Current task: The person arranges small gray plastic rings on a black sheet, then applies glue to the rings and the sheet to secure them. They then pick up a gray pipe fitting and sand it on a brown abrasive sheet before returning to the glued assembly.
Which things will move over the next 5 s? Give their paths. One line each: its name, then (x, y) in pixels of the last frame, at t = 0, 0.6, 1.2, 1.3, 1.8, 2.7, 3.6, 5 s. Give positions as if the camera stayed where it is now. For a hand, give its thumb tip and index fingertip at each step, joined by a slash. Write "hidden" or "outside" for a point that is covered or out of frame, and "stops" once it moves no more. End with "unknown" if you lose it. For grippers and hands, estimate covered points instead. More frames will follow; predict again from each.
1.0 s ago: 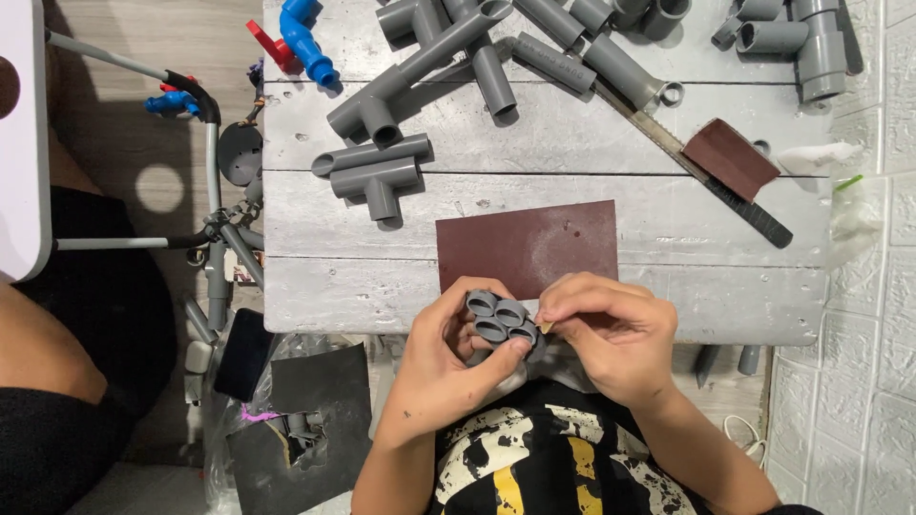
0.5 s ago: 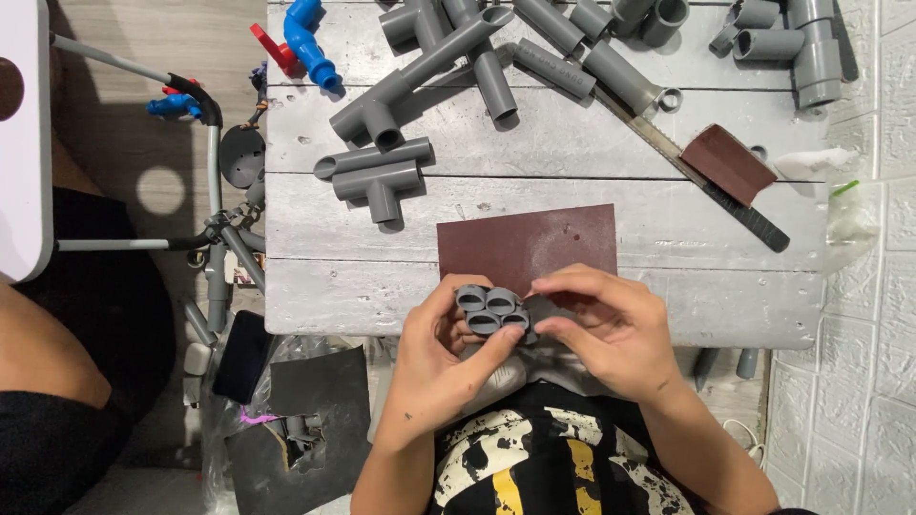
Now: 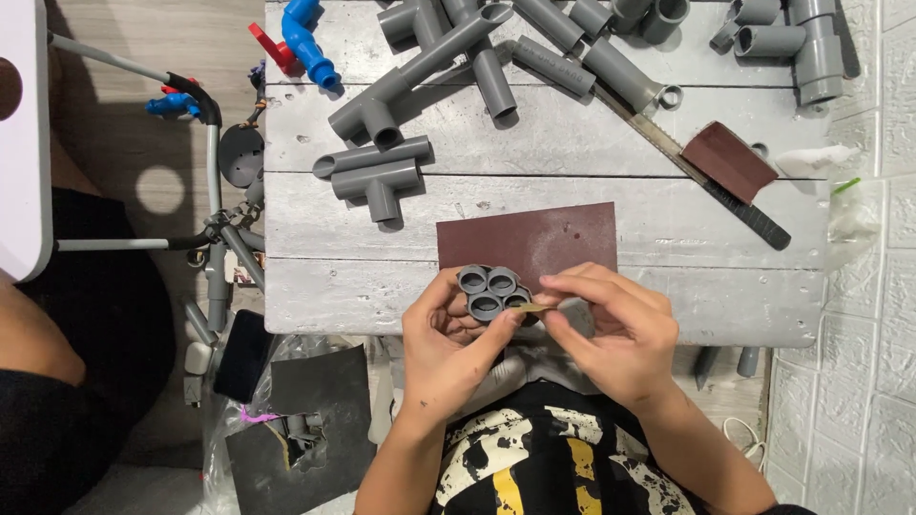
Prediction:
cluster of short gray plastic tubes: (494, 293) (489, 309) (479, 302) (481, 303) (487, 309) (499, 322) (487, 324) (533, 315)
small dark sandpaper piece: (547, 308) (548, 303) (531, 296) (531, 296) (529, 309) (532, 328) (642, 330) hidden
left hand: (510, 313)/(491, 284) (526, 308)/(506, 288) (506, 301)/(485, 278) (504, 300)/(490, 275) (515, 321)/(511, 290) (522, 336)/(519, 303) (522, 342)/(525, 300) (487, 291)/(543, 239)
right hand: (534, 303)/(538, 283) (531, 304)/(535, 299) (529, 301)/(528, 282) (532, 301)/(528, 283) (532, 311)/(527, 296) (536, 327)/(533, 318) (640, 333)/(635, 315) (530, 324)/(526, 287)

